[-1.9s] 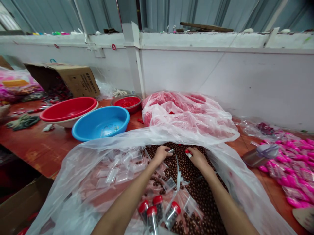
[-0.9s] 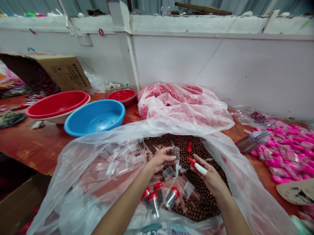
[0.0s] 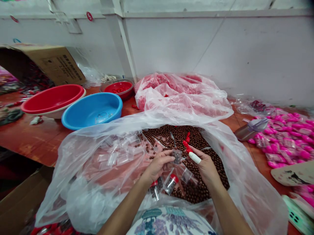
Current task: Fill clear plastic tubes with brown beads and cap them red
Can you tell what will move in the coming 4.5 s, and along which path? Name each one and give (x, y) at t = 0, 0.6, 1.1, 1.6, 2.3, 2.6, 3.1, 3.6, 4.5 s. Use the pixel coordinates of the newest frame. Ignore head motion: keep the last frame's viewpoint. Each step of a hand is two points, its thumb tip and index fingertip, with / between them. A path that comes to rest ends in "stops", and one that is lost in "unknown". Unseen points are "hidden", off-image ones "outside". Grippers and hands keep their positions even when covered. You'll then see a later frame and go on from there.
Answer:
clear plastic tube: (177, 157) (177, 160) (177, 161) (173, 171) (172, 176) (170, 174) (171, 175) (169, 180) (167, 180)
red plastic cap: (187, 147) (179, 152) (177, 153) (172, 160) (174, 166) (171, 164) (172, 165) (170, 171) (167, 172)
left hand: (176, 159)/(179, 152) (180, 163)/(182, 156) (179, 163)/(182, 158) (169, 151)/(178, 157) (173, 161)/(176, 160) (169, 159)/(174, 159) (169, 159)/(173, 157) (167, 164)/(173, 163) unknown
right hand: (189, 154)/(188, 146) (184, 158)/(181, 150) (178, 169)/(178, 152) (173, 176)/(172, 160) (174, 179)/(172, 162) (172, 179)/(171, 161) (172, 181)/(171, 160) (170, 184)/(168, 166) (188, 142)/(185, 138)

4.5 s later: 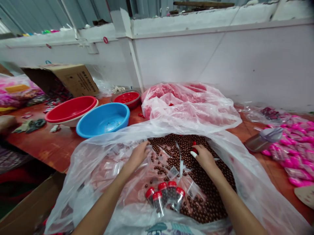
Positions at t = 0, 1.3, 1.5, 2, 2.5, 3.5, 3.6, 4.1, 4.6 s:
clear plastic tube: hidden (177, 157) (182, 160) (188, 165) (187, 173) stops
red plastic cap: (194, 146) (195, 160) (195, 159) (198, 157) (188, 161) (186, 165) stops
right hand: (195, 152)/(191, 147) (195, 169)/(193, 161) (194, 168)/(194, 162) (201, 166)/(201, 157) (198, 171)/(194, 160) (196, 173)/(194, 164) (197, 174)/(194, 164) (197, 173)/(194, 164) (195, 180)/(192, 165)

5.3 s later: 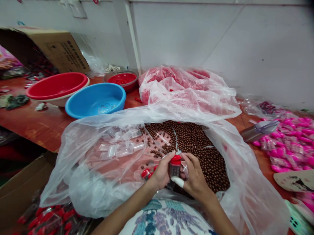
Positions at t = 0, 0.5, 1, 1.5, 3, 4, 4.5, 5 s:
clear plastic tube: (175, 170) (173, 174) (166, 173) (167, 177) hidden hidden hidden hidden
red plastic cap: (176, 159) (176, 165) (167, 161) (167, 168) hidden hidden hidden hidden
bunch of red-capped bead tubes: (149, 175) (149, 175) (149, 175) (155, 181) outside hidden hidden hidden
left hand: (174, 152)/(184, 158) (175, 155)/(181, 168) (165, 154)/(173, 154) (152, 179)/(149, 170) (148, 195)/(152, 176) unknown
right hand: (179, 175)/(183, 155) (177, 177)/(175, 160) (178, 179)/(180, 157) (172, 185)/(172, 168) (161, 193)/(141, 179) (164, 151)/(156, 144) (210, 117)/(201, 106) unknown

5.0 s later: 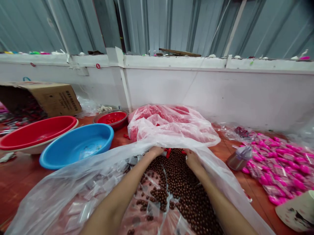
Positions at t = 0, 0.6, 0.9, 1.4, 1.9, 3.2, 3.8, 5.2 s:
clear plastic tube: hidden (182, 227) (182, 227) (179, 222) (179, 202) (187, 186) (180, 202) (171, 206)
red plastic cap: hidden (178, 174) (192, 183) (199, 198) (200, 199) (205, 202) (182, 191) (174, 194)
red plastic cap: hidden (173, 180) (167, 187) (163, 184) stops
red plastic cap: (168, 153) (161, 173) (155, 175) stops
left hand: (168, 147)/(167, 145) (171, 185)/(174, 178) (168, 197)/(171, 191) (178, 227)/(184, 212) (181, 207)/(179, 197) (188, 189)/(187, 180) (183, 210)/(182, 195) (176, 213)/(174, 198)

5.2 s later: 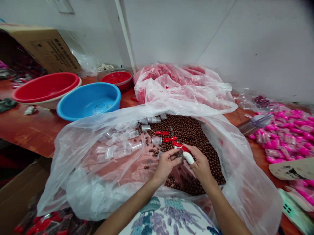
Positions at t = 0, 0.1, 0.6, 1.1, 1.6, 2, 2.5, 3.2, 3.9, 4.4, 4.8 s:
clear plastic tube: (179, 155) (179, 154) (180, 154) (180, 156) (179, 156) (178, 157) (173, 157) (169, 157) (172, 157) (177, 159) (177, 161)
red plastic cap: (182, 147) (180, 147) (181, 145) (180, 147) (179, 148) (177, 149) (175, 148) (171, 147) (175, 150) (175, 151) (176, 152)
left hand: (184, 159)/(182, 150) (183, 158)/(180, 149) (182, 158)/(180, 148) (182, 160)/(181, 151) (182, 160)/(180, 151) (182, 161)/(181, 153) (176, 150)/(177, 150) (169, 154)/(172, 149) (176, 162)/(177, 150) (181, 166)/(180, 149) (179, 161)/(181, 151)
right hand: (186, 156)/(183, 145) (182, 159)/(182, 144) (183, 160)/(182, 144) (191, 158)/(183, 148) (184, 163)/(181, 148) (180, 163)/(180, 148) (180, 165)/(183, 145) (191, 153)/(187, 149) (180, 158)/(178, 152) (175, 167)/(179, 150) (177, 168)/(179, 153)

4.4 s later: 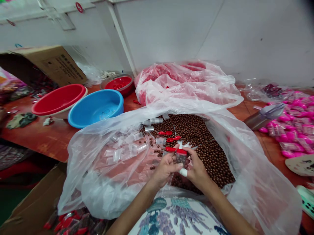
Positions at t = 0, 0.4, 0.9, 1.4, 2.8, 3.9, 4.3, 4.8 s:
clear plastic tube: (181, 159) (181, 160) (177, 163) (177, 167) (171, 173) stops
red plastic cap: (178, 151) (180, 152) (175, 153) (178, 157) (164, 170) (164, 170) (164, 170) hidden
red plastic cap: (173, 139) (173, 139) (173, 139) (173, 139) (178, 142) (194, 155) (195, 147) (192, 145)
clear plastic tube: (161, 140) (161, 140) (161, 140) (161, 140) (160, 142) (173, 143) (179, 147) (182, 154)
left hand: (184, 166)/(183, 148) (181, 160)/(185, 150) (171, 144)/(184, 144) (178, 151)/(184, 148) (159, 142)/(162, 139) (174, 144)/(175, 141) (179, 150)/(182, 145) (183, 160)/(183, 152)
right hand: (180, 167)/(182, 150) (182, 167)/(182, 153) (179, 169)/(179, 154) (179, 172)/(179, 150) (186, 146)/(180, 144) (202, 163)/(196, 155) (201, 153)/(198, 149) (196, 152)/(192, 146)

